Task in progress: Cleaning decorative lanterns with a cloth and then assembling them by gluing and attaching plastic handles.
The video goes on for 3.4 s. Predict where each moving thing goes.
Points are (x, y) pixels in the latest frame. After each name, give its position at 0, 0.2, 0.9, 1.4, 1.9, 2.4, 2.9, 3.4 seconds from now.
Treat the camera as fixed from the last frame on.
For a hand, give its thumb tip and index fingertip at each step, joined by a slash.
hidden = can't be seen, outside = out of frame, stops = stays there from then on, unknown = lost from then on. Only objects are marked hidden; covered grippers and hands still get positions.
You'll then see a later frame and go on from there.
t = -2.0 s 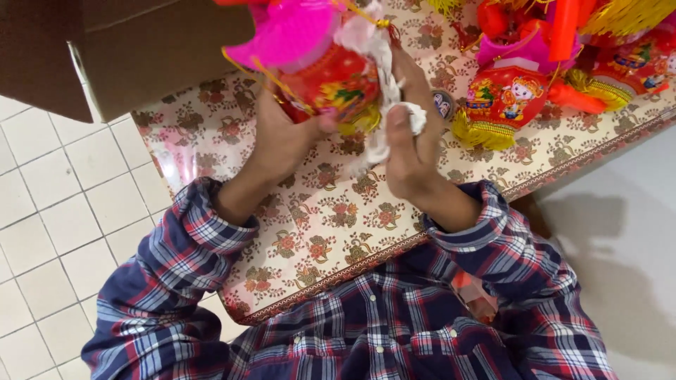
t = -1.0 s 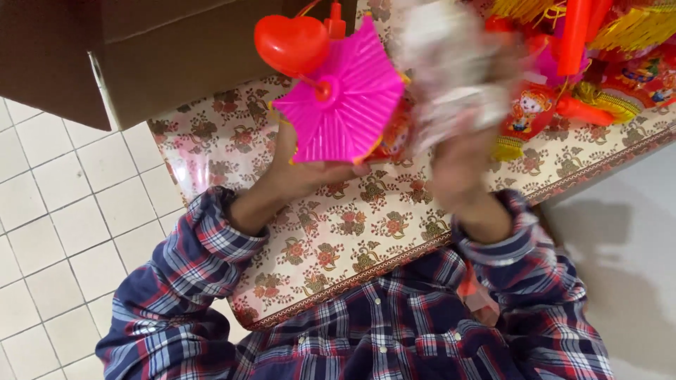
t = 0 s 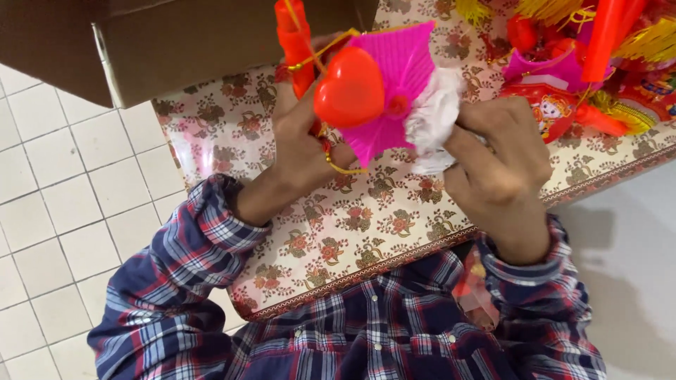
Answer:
red lantern with pink roof and heart ornament: (382, 100) (394, 101) (399, 120) (400, 137) (405, 141) (386, 100) (400, 103) (324, 80)
crumpled white cloth: (435, 118) (457, 113) (464, 104) (452, 109) (455, 106) (425, 137) (381, 179) (408, 95)
left hand: (383, 130)/(356, 77) (392, 142)/(369, 79) (395, 134)/(373, 76) (381, 129)/(382, 77) (400, 145)/(402, 104) (400, 137)/(345, 57) (388, 120)/(367, 80) (342, 137)/(323, 78)
right hand: (472, 125)/(442, 119) (477, 120)/(464, 110) (425, 125)/(466, 107) (485, 118)/(449, 111) (447, 95)/(463, 86) (418, 168)/(407, 161) (383, 170)/(384, 166) (423, 150)/(394, 108)

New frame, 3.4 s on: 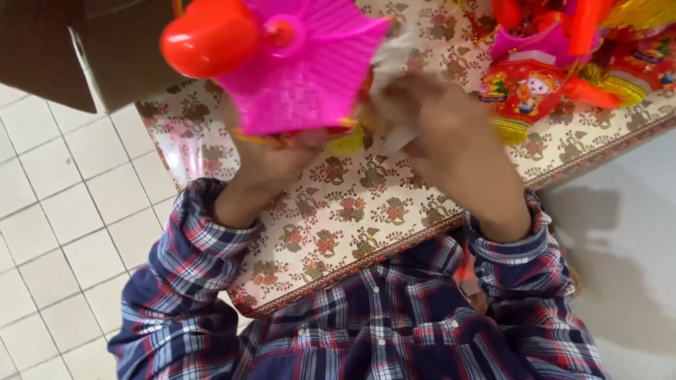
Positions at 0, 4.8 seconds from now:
crumpled white cloth: (391, 79) (364, 93)
left hand: (323, 126)/(300, 66) outside

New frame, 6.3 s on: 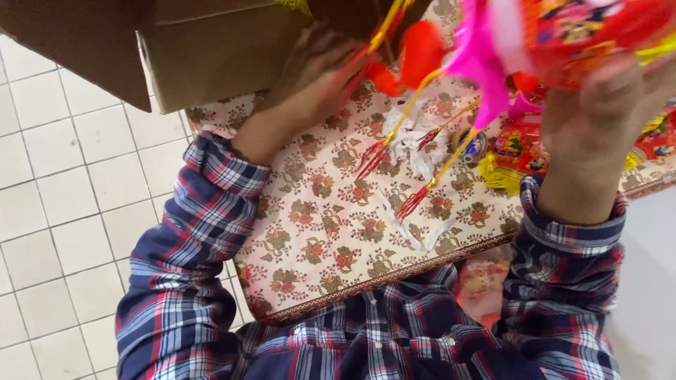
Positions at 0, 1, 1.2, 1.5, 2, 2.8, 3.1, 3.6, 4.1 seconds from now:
small red lantern with pink roof and yellow fringe: (555, 37) (424, 87) (419, 92) (411, 88) (447, 80) (447, 80) (447, 80) (410, 103) (427, 82)
orange-red plastic handle tube: (354, 72) (339, 113) (323, 102) (353, 145) (358, 157) (373, 128) (397, 106) (357, 135) (346, 92)
left hand: (363, 78)/(373, 47) (345, 124)/(332, 100) (334, 115)/(320, 84) (359, 156)/(347, 134) (363, 153)/(361, 135) (383, 129)/(380, 108) (402, 114)/(404, 84) (352, 141)/(356, 121) (351, 96)/(340, 79)
right hand: (602, 70)/outside (430, 76)/(450, 50) (429, 72)/(449, 53) (424, 96)/(425, 85) (363, 160)/(379, 140) (385, 142)/(403, 120) (444, 139)/(464, 60) (407, 139)/(417, 79) (404, 104)/(437, 56)

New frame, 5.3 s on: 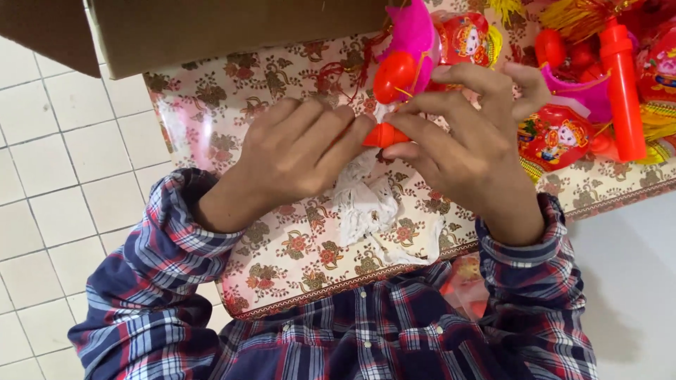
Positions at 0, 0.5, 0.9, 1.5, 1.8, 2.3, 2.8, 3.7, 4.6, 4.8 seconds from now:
orange-red plastic handle tube: (364, 135) (359, 131) (353, 128) (359, 125) (353, 123) (370, 166) (390, 88) (391, 129) (397, 117) (396, 107)
blue and white battery: (490, 130) (490, 130) (490, 130) (490, 130) (490, 130) (490, 130) (490, 130) (461, 133) (426, 126) (439, 132)
left hand: (376, 120)/(363, 119) (375, 146)/(357, 117) (380, 141)/(369, 105) (374, 143)/(362, 101) (376, 137)/(360, 108) (381, 192)/(377, 145) (398, 124)/(404, 75) (420, 151)/(400, 124) (409, 147)/(416, 94) (398, 128)/(413, 87)
right hand: (375, 146)/(395, 117) (379, 138)/(387, 121) (386, 127)/(394, 115) (385, 125)/(392, 117) (394, 116)/(405, 103) (367, 150)/(370, 126) (398, 150)/(404, 153) (457, 136)/(470, 133) (435, 133)/(440, 110) (453, 144)/(480, 126)

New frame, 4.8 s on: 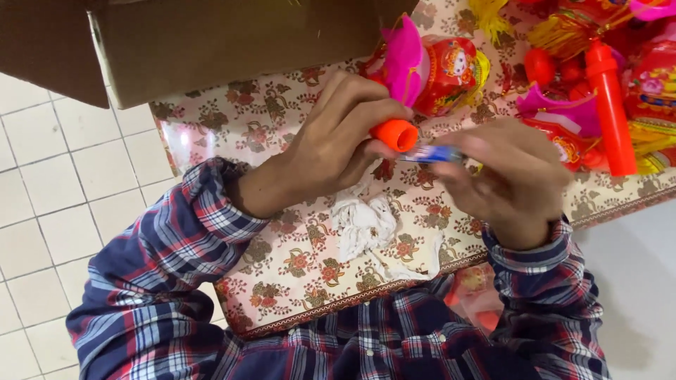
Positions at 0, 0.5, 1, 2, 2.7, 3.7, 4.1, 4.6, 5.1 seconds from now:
orange-red plastic handle tube: (389, 132) (397, 128) (363, 131) (341, 154) (342, 153) (341, 156) (332, 148) stops
blue and white battery: (431, 154) (441, 146) (392, 129) hidden hidden hidden hidden hidden hidden
left hand: (391, 153)/(404, 112) (411, 151)/(413, 112) (377, 157)/(372, 106) (350, 158)/(339, 136) (352, 162)/(329, 134) (352, 176)/(344, 130) (356, 166)/(330, 126) (354, 163)/(331, 139) (350, 158)/(329, 133)
right hand: (445, 165)/(469, 149) (440, 178)/(472, 178) (397, 165)/(401, 162) (365, 149)/(365, 146) (372, 148)/(367, 139) (376, 153)/(372, 140) (375, 143)/(370, 140) (372, 158)/(370, 137) (370, 155)/(371, 140)

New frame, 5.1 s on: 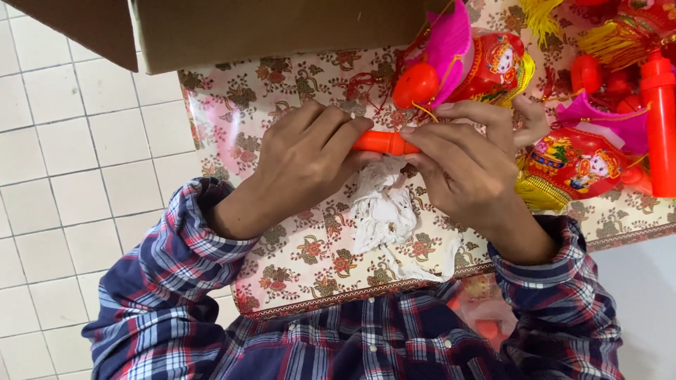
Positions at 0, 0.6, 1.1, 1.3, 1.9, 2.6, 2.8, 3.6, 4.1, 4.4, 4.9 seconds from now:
orange-red plastic handle tube: (365, 141) (364, 137) (361, 139) (360, 145) (366, 144) (372, 148) (367, 134) (373, 157) (369, 150) (372, 151) (380, 153)
left hand: (382, 149)/(363, 122) (373, 140)/(367, 119) (370, 139)/(361, 122) (365, 133)/(352, 135) (382, 154)/(363, 126) (377, 150)/(367, 129) (371, 148)/(369, 110) (381, 153)/(357, 155) (374, 149)/(359, 139) (363, 130)/(342, 155) (375, 140)/(349, 152)
right hand: (404, 148)/(407, 133) (418, 138)/(412, 130) (410, 138)/(406, 129) (405, 147)/(401, 134) (390, 160)/(397, 118) (404, 149)/(406, 126) (437, 146)/(444, 106) (389, 164)/(397, 141) (403, 146)/(407, 135) (402, 161)/(408, 138) (419, 174)/(416, 136)

